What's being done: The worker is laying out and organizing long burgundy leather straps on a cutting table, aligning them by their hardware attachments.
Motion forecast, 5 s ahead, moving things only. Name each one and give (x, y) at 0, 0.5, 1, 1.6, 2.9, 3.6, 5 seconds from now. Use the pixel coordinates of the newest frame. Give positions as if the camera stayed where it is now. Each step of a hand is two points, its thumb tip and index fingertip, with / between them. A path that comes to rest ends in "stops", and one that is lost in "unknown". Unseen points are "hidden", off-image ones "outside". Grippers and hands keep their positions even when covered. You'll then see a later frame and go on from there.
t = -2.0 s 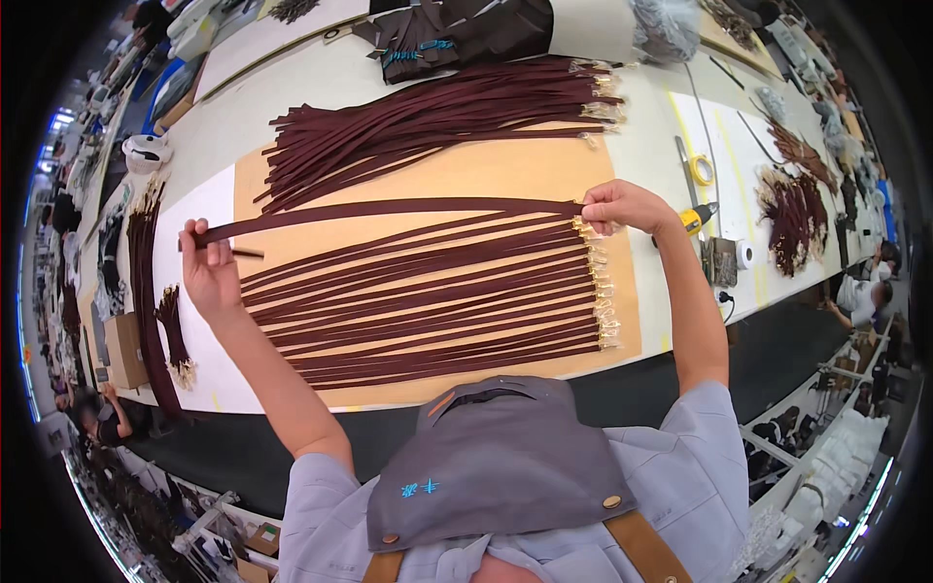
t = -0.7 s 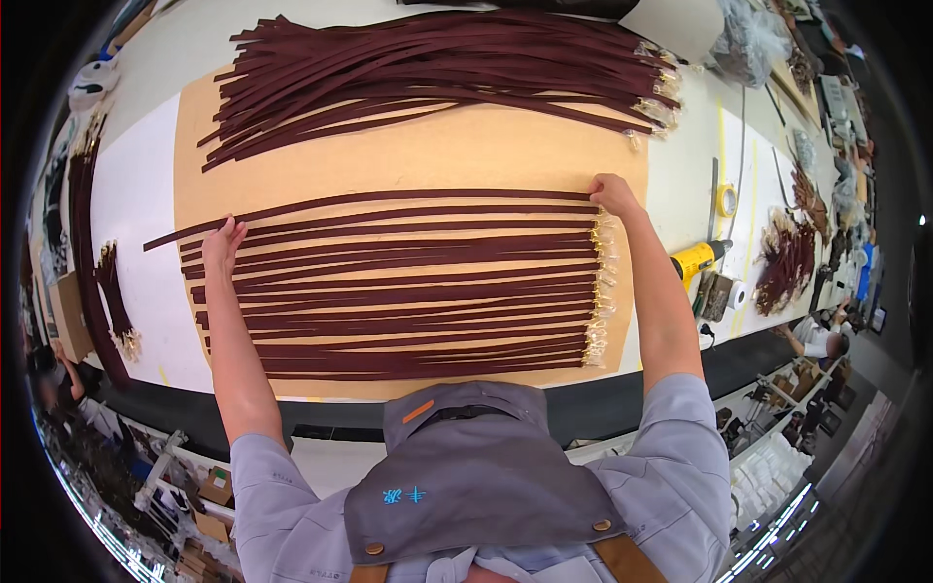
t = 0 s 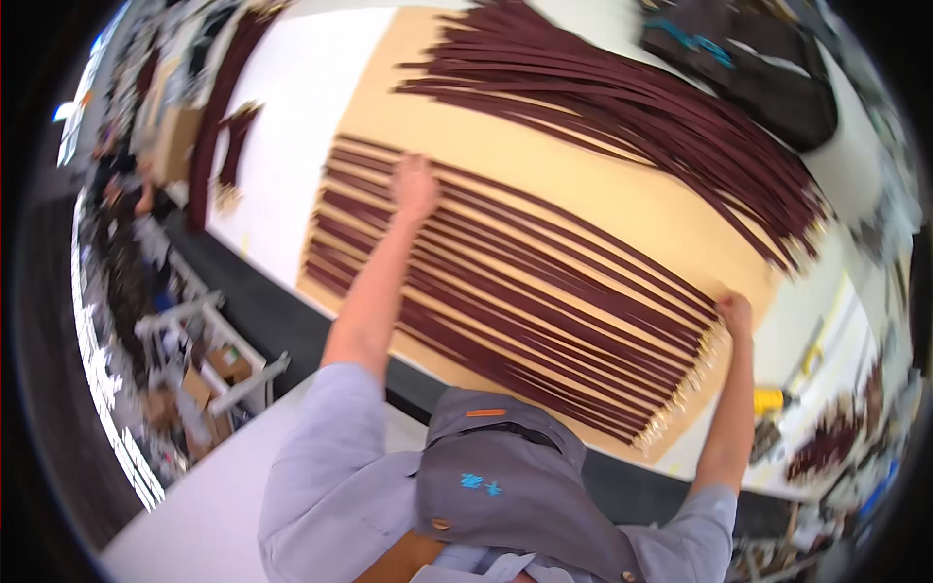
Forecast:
long burgundy leather strap with gold clasp: (532, 200) (544, 219) stops
long burgundy leather strap with gold clasp: hidden (622, 145) (649, 179) (591, 205) (519, 191) (550, 208) (550, 208)
long burgundy leather strap with gold clasp: hidden hidden (655, 165) (655, 165) (655, 165) (642, 154) (611, 247)
left hand: (427, 176)/(422, 157) (478, 198)/(475, 180) (622, 289)/(629, 285) (378, 91)/(410, 87) (398, 149)/(392, 147) (440, 157)/(432, 142) (352, 94)/(374, 88)
right hand: (717, 307)/(719, 306) (727, 231)/(731, 220) (706, 282)/(708, 279) (731, 339)/(724, 346) (717, 293)/(718, 293) (732, 267)/(736, 257) (769, 370)/(755, 372)

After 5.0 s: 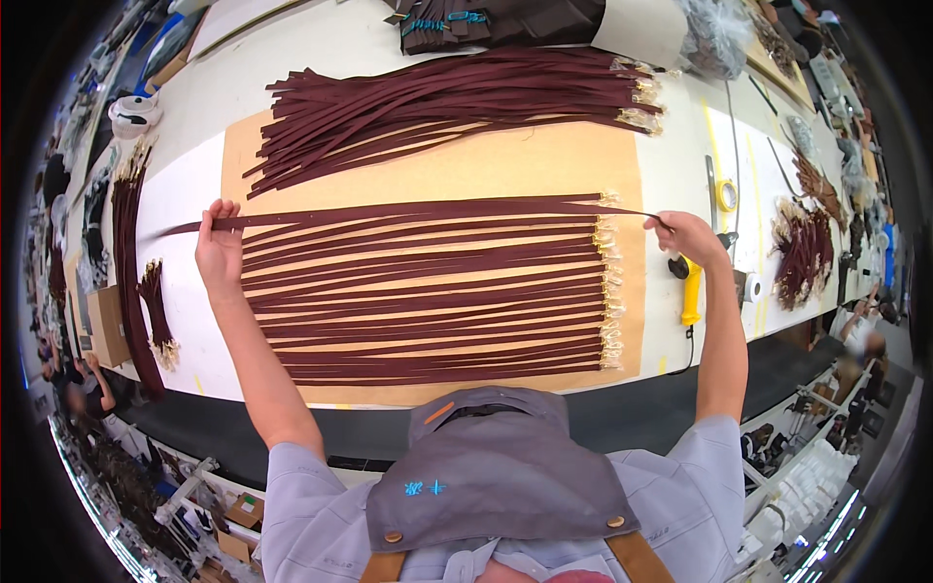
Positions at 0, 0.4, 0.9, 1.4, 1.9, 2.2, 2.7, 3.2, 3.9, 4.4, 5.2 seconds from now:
long burgundy leather strap with gold clasp: (415, 208) (418, 193) (403, 202) (415, 196) (388, 209) (398, 203) (408, 201) stops
long burgundy leather strap with gold clasp: hidden hidden hidden hidden hidden hidden (438, 144) (438, 144) (440, 146) (441, 115) (423, 179)
left hand: (207, 213)/(219, 201) (241, 224)/(248, 223) (284, 222)/(274, 220) (391, 203)/(384, 200) (327, 215)/(304, 215) (320, 220)/(293, 224) (371, 181)/(366, 166) (391, 161)/(393, 151) (452, 191)/(450, 185) (507, 145)/(509, 158) (197, 188)/(205, 167)
right hand: (660, 217)/(650, 229) (603, 191)/(602, 189) (595, 188)/(597, 187) (591, 190)/(596, 188) (601, 187)/(605, 187) (600, 187)/(606, 187) (561, 166)/(563, 165) (522, 152)/(525, 148) (588, 125)/(589, 123) (565, 202)/(570, 214) (616, 193)/(609, 218)

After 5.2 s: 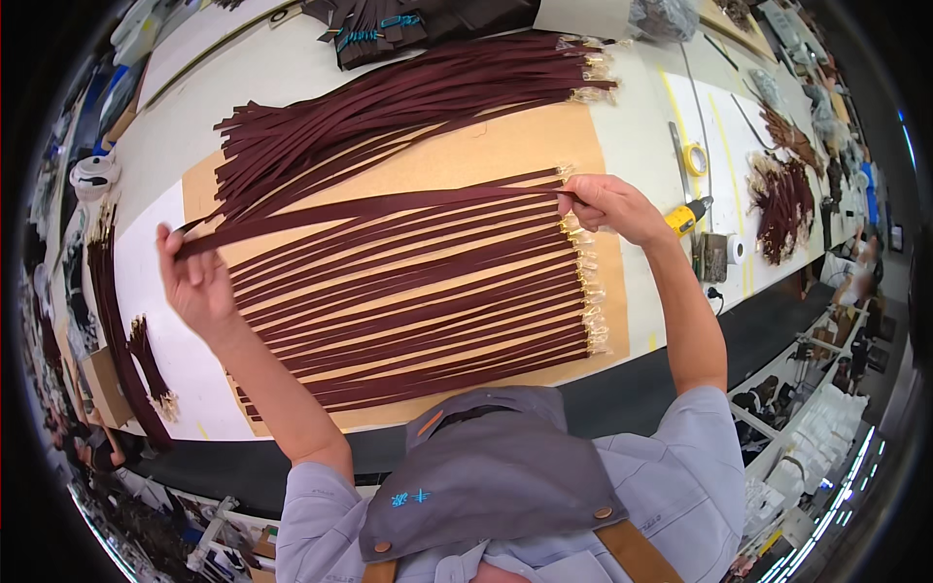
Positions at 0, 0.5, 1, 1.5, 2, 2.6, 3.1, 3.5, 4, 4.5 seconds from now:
left hand: (161, 249)/(164, 227) (194, 274)/(200, 267) (245, 259)/(239, 264) (280, 241)/(258, 244) (276, 248)/(251, 252) (262, 257)/(237, 262) (367, 321)/(361, 311) (451, 391)/(446, 378) (447, 413)/(442, 401) (443, 387)/(439, 385)
right hand: (576, 186)/(573, 213) (570, 176)/(568, 175) (565, 166)/(566, 164) (571, 165)/(574, 164) (563, 165)/(564, 162) (586, 150)/(591, 146) (669, 289)/(679, 288) (668, 286)/(681, 280) (654, 252)/(656, 249) (673, 242)/(677, 243)

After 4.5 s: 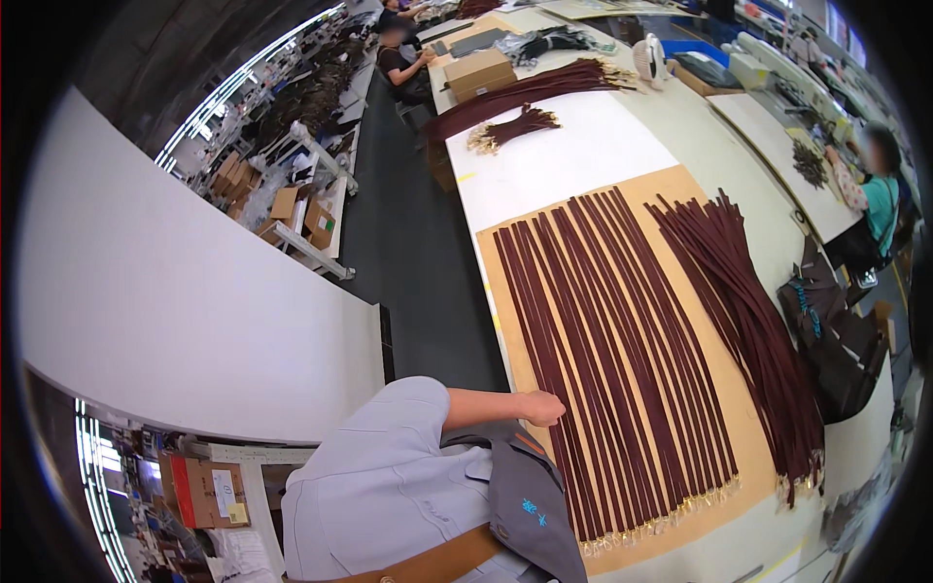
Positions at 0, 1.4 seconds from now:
left hand: (551, 419)/(549, 415) (479, 268)/(482, 271)
right hand: outside (534, 359)/(551, 368)

